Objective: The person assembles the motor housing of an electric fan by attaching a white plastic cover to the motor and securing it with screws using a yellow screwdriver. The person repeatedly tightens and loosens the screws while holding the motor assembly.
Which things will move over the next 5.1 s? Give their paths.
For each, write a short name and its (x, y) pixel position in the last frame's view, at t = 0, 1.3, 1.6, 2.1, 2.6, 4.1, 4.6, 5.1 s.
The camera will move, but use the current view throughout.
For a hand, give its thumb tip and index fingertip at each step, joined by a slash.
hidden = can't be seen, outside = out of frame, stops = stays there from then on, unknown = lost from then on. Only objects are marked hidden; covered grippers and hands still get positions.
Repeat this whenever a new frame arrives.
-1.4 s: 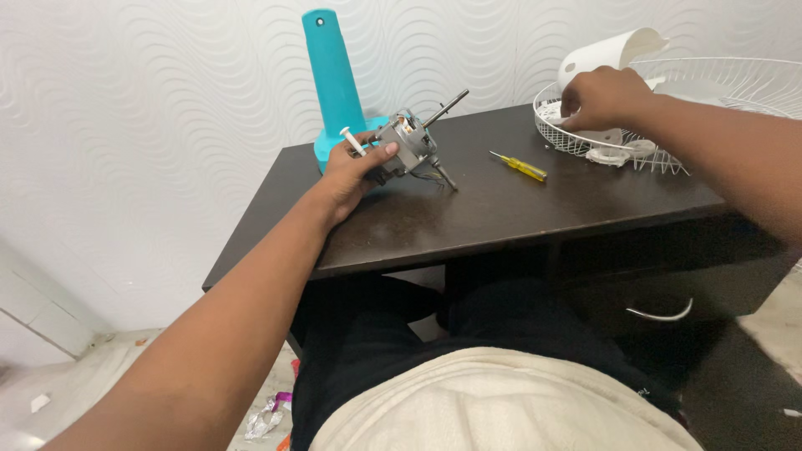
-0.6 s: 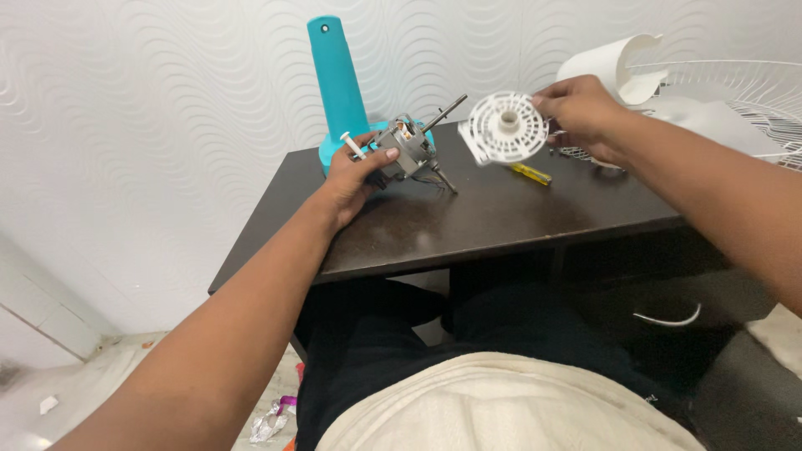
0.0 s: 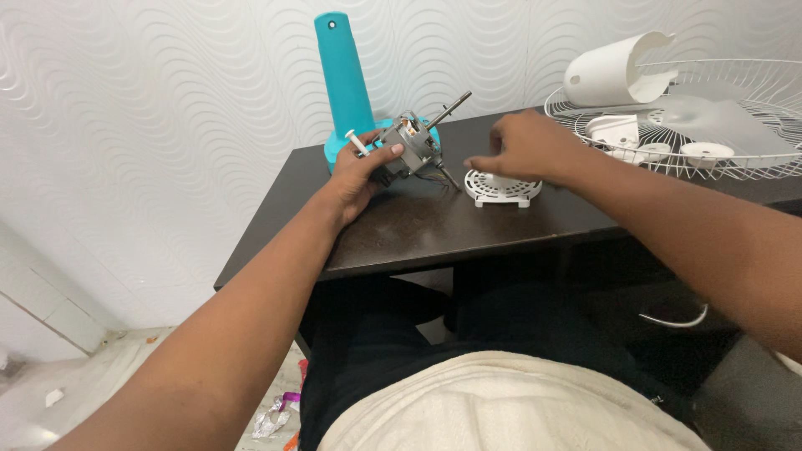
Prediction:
round white slotted motor cover: (503, 185) (447, 113) (425, 132) (433, 132) (440, 130) (421, 140) (412, 133) (410, 134)
left hand: (397, 149)/(391, 131) (396, 153)/(391, 133) (399, 161)/(395, 130) (405, 164)/(381, 131) (410, 160)/(370, 143) (425, 180)/(401, 130) (422, 178)/(396, 122) (422, 181)/(398, 120)
right hand: (476, 169)/(505, 154) (453, 111)/(453, 90) (430, 136)/(440, 82) (424, 171)/(431, 118) (426, 178)/(432, 115) (424, 186)/(413, 117) (414, 177)/(412, 112) (418, 174)/(412, 114)

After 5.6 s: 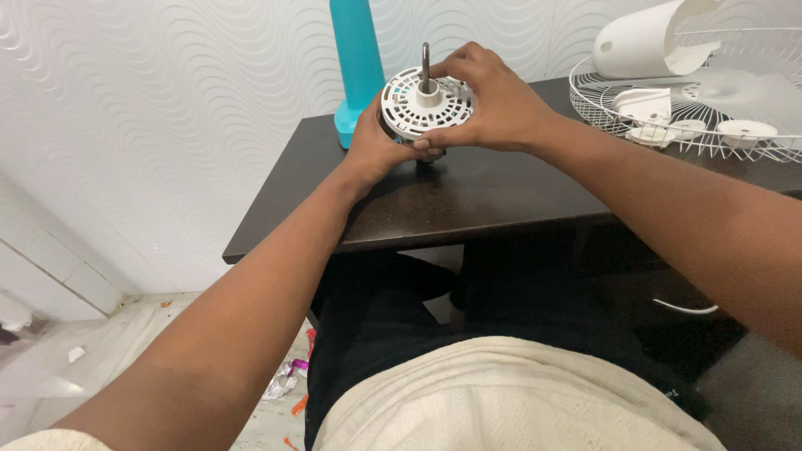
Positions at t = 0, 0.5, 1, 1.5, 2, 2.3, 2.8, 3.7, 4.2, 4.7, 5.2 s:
round white slotted motor cover: (427, 103) (423, 102) (417, 92) (414, 93) (416, 95) (415, 95) (416, 94) (418, 92) (419, 97) (421, 104) (419, 104)
small metal screw: (582, 125) (582, 125) (582, 125) (582, 125) (582, 125) (582, 125) (582, 125) (528, 94) (490, 73) (460, 84) (455, 99)
left hand: (438, 155)/(414, 86) (435, 146)/(412, 85) (434, 134)/(407, 92) (432, 132)/(407, 93) (433, 136)/(406, 96) (433, 136)/(406, 96) (434, 135)/(408, 93) (433, 134)/(409, 89) (440, 142)/(410, 85) stops
right hand: (425, 149)/(435, 79) (429, 152)/(431, 71) (610, 50)/(606, 41) (599, 108)/(587, 103) (600, 106)/(594, 99) (605, 112)/(593, 105) (605, 94)/(591, 94) (590, 128)/(581, 117) (497, 73)/(498, 68) (469, 88)/(470, 78) (464, 109)/(465, 96)

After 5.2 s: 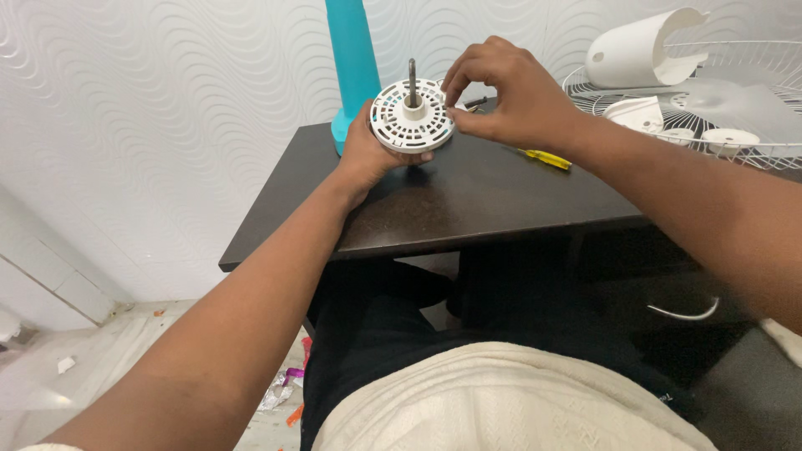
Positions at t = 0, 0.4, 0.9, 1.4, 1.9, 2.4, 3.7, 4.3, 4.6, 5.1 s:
left hand: (434, 157)/(402, 105) (431, 157)/(401, 106) (428, 158)/(399, 101) (433, 158)/(401, 110) (431, 156)/(402, 102) (433, 158)/(389, 87) (436, 158)/(405, 86) (442, 157)/(405, 89) (440, 157)/(403, 84) (440, 159)/(398, 77)
right hand: (456, 120)/(457, 108) (434, 164)/(428, 150) (422, 156)/(432, 144) (433, 114)/(440, 106) (426, 157)/(426, 141) (432, 160)/(435, 146) (438, 159)/(436, 142) (449, 112)/(452, 105) (442, 128)/(449, 119) (442, 125)/(451, 116)

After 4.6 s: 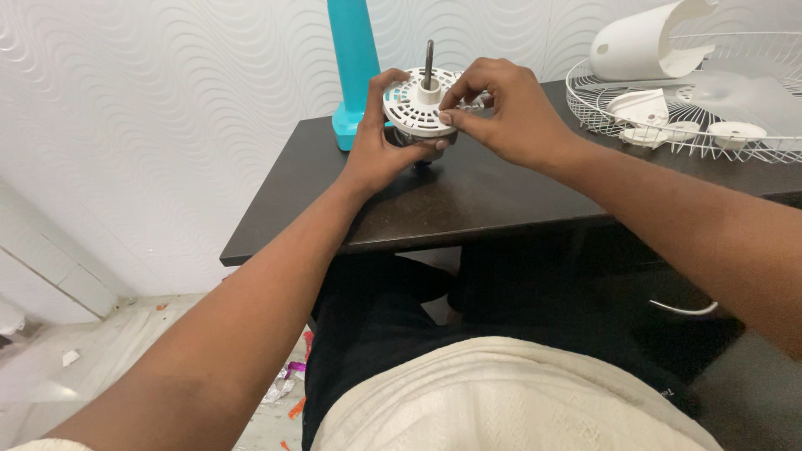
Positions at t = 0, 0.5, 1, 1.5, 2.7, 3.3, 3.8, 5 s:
grey metal fan motor: (421, 135) (421, 137) (422, 133) (413, 118) (416, 134) stops
round white slotted motor cover: (425, 101) (426, 107) (431, 108) (404, 87) (426, 109) (416, 107) (416, 108) (423, 101)
small metal screw: (441, 111) (439, 109) (467, 102) (494, 121) hidden hidden hidden hidden
left hand: (442, 150)/(405, 74) (442, 151)/(400, 68) (446, 151)/(405, 65) (424, 120)/(373, 66) (434, 152)/(413, 95) (433, 151)/(409, 91) (438, 159)/(392, 72) (435, 149)/(400, 67)
right hand: (444, 119)/(451, 111) (445, 117)/(454, 107) (466, 110)/(473, 103) (501, 127)/(498, 116) (439, 162)/(413, 73) (423, 164)/(414, 77) (422, 163)/(416, 72) (430, 154)/(426, 69)

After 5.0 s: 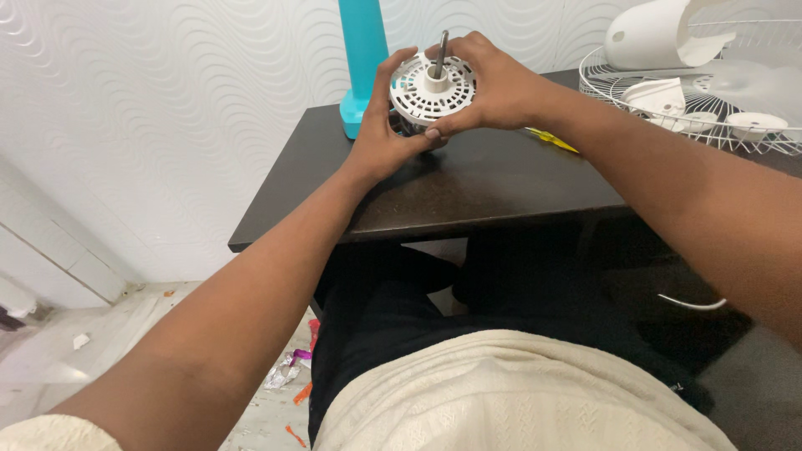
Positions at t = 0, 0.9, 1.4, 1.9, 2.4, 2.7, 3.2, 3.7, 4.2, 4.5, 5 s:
grey metal fan motor: (424, 120) (433, 125) (433, 126) (433, 128) (432, 123) (438, 119) (435, 116) (438, 119) (442, 116) (436, 119) (435, 122)
small metal screw: hidden hidden hidden hidden hidden (545, 119) (535, 90) (524, 57) (480, 92) (446, 124) (448, 122)
left hand: (444, 137)/(410, 50) (441, 137)/(408, 49) (441, 135)/(411, 56) (443, 133)/(419, 62) stops
right hand: (439, 142)/(437, 54) (428, 135)/(443, 60) (429, 135)/(445, 59) (437, 136)/(449, 60) (437, 130)/(448, 58) (500, 99)/(496, 11) (553, 118)/(543, 115) (530, 57)/(534, 52) (485, 99)/(490, 91) (463, 132)/(459, 125) (456, 132)/(455, 123)

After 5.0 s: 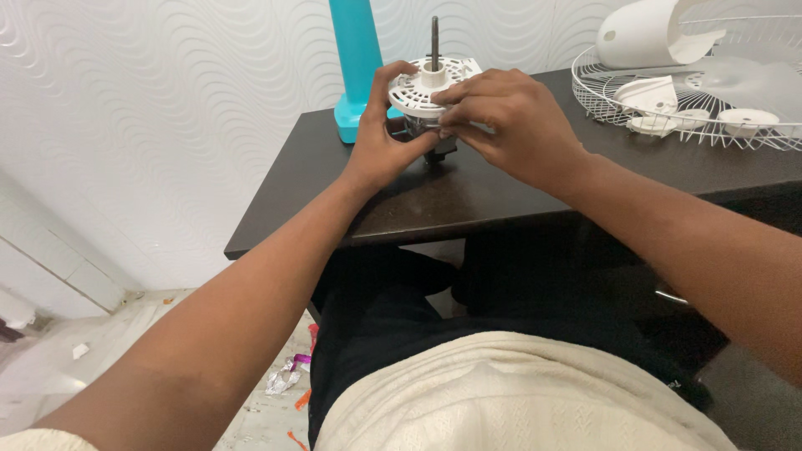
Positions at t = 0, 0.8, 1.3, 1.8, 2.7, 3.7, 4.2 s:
grey metal fan motor: (429, 125) (423, 129) (421, 125) (425, 127) (418, 109) (427, 117) (424, 119)
round white slotted motor cover: (431, 85) (441, 100) (449, 112) (452, 113) (413, 74) (459, 110) (457, 108)
small metal screw: (441, 125) (463, 110) (470, 130) (473, 127) hidden hidden hidden
left hand: (441, 137)/(414, 70) (450, 145)/(426, 84) (439, 148)/(440, 91) (437, 151)/(441, 95) (423, 113)/(391, 68) (445, 148)/(399, 40) (445, 150)/(399, 65)
right hand: (449, 135)/(448, 126) (468, 114)/(472, 103) (473, 136)/(472, 124) (475, 131)/(474, 123) (539, 104)/(529, 107) (459, 157)/(471, 73) (451, 151)/(474, 75)

